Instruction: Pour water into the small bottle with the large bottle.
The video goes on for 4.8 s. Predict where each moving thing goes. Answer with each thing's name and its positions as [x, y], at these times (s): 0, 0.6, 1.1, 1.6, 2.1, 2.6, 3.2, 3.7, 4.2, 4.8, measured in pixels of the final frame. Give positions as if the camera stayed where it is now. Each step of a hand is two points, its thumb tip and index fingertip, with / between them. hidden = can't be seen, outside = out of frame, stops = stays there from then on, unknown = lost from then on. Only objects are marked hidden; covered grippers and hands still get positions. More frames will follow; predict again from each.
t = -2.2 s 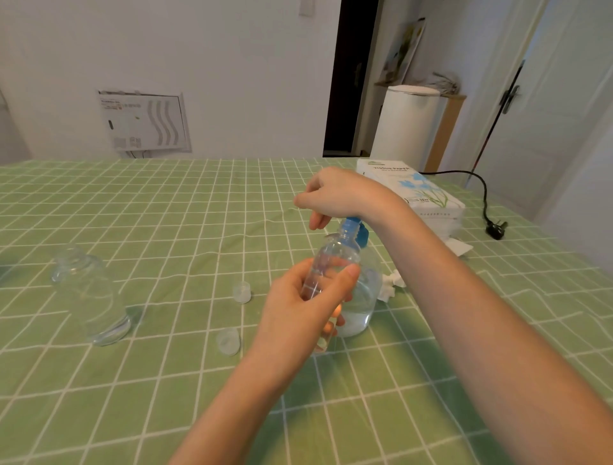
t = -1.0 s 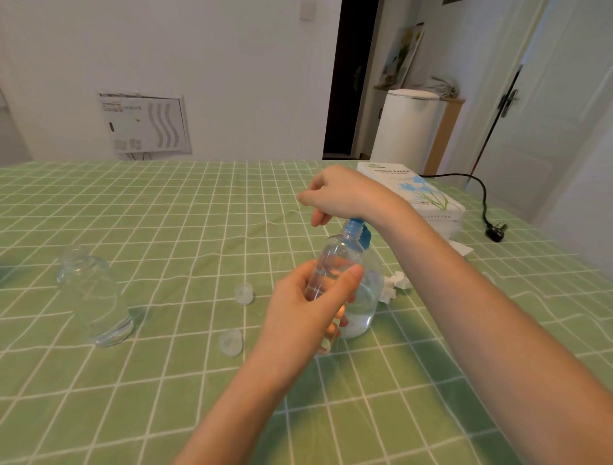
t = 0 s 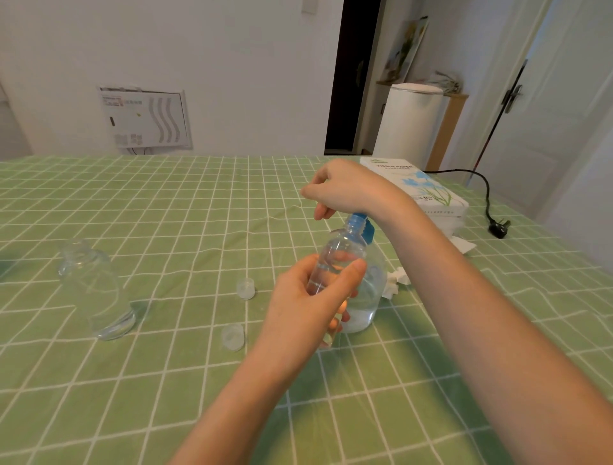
right hand: [303, 188]/[309, 199] [302, 192]/[310, 199] [303, 179]/[304, 187] [299, 190]/[303, 200] [299, 177]/[301, 184] [298, 189]/[302, 199] [295, 174]/[297, 183] [297, 188]/[303, 198] [299, 186]/[303, 195] [300, 182]/[304, 191]

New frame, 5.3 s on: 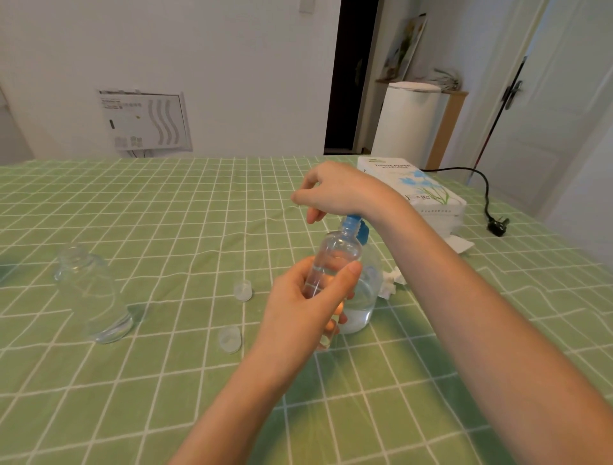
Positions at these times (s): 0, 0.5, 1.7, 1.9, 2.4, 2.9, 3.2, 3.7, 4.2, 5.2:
right hand: [292, 194]/[299, 204] [294, 184]/[299, 194] [292, 188]/[297, 197] [295, 190]/[299, 201] [291, 180]/[293, 188] [293, 185]/[297, 195] [293, 175]/[298, 183] [293, 190]/[299, 198] [294, 181]/[299, 190] [294, 188]/[298, 196]

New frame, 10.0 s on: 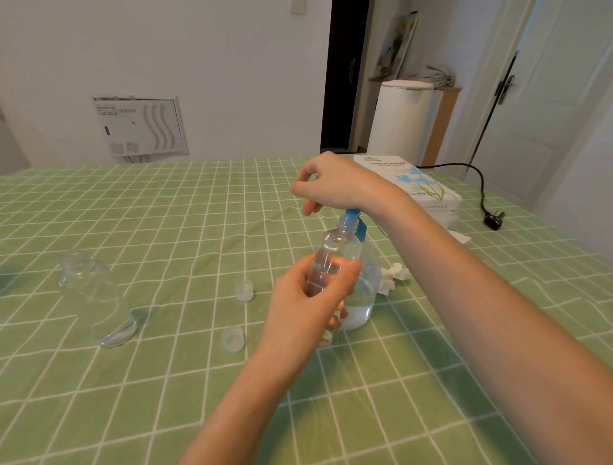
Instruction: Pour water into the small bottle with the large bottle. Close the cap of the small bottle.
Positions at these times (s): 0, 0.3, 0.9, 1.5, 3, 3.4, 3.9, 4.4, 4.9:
small clear plastic bottle: [333, 276] [333, 276] [334, 276] [331, 275] [119, 418] [116, 434] outside outside outside
small translucent bottle cap: [233, 338] [233, 338] [233, 338] [233, 338] [233, 338] [232, 337] [184, 370] [152, 379] [159, 375]
left hand: [363, 264]/[359, 268] [364, 262]/[358, 270] [361, 264]/[358, 269] [360, 267]/[357, 263] [159, 436]/[154, 357] [149, 457]/[145, 367] outside/[153, 398] outside/[177, 400] outside/[184, 402]
right hand: [291, 183]/[292, 191] [291, 181]/[292, 190] [292, 180]/[290, 188] [292, 181]/[291, 188] [221, 352]/[229, 311] [213, 352]/[224, 330] [169, 398]/[166, 358] [158, 393]/[128, 363] [147, 399]/[118, 363]

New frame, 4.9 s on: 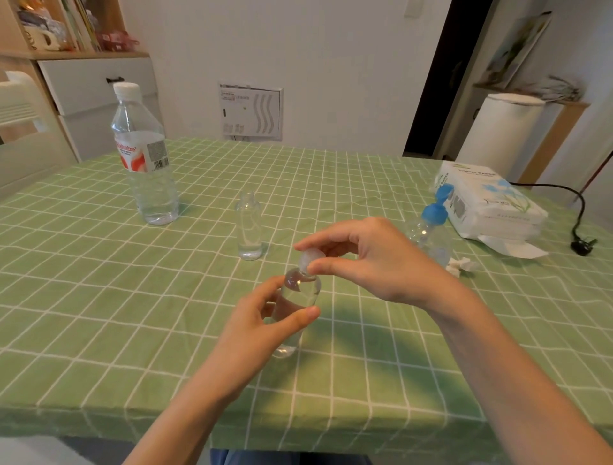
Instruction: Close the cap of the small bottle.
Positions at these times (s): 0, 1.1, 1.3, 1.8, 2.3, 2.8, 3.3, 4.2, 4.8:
small clear plastic bottle: [294, 307] [304, 305] [302, 303] [303, 301] [305, 301] [299, 299] [307, 305] [296, 276] [290, 259]
small translucent bottle cap: [311, 260] [318, 259] [314, 258] [312, 257] [314, 256] [309, 254] [318, 260] [300, 238] [291, 225]
left hand: [319, 315]/[315, 283] [329, 315]/[323, 281] [328, 313]/[321, 282] [329, 310]/[321, 276] [329, 310]/[322, 274] [323, 308]/[317, 271] [331, 313]/[324, 274] [321, 283]/[311, 252] [311, 263]/[302, 239]
right hand: [304, 269]/[291, 248] [291, 273]/[317, 262] [308, 267]/[295, 247] [295, 273]/[306, 258] [299, 263]/[296, 239] [297, 261]/[296, 250] [289, 266]/[297, 258] [300, 252]/[305, 220] [327, 255]/[343, 234]

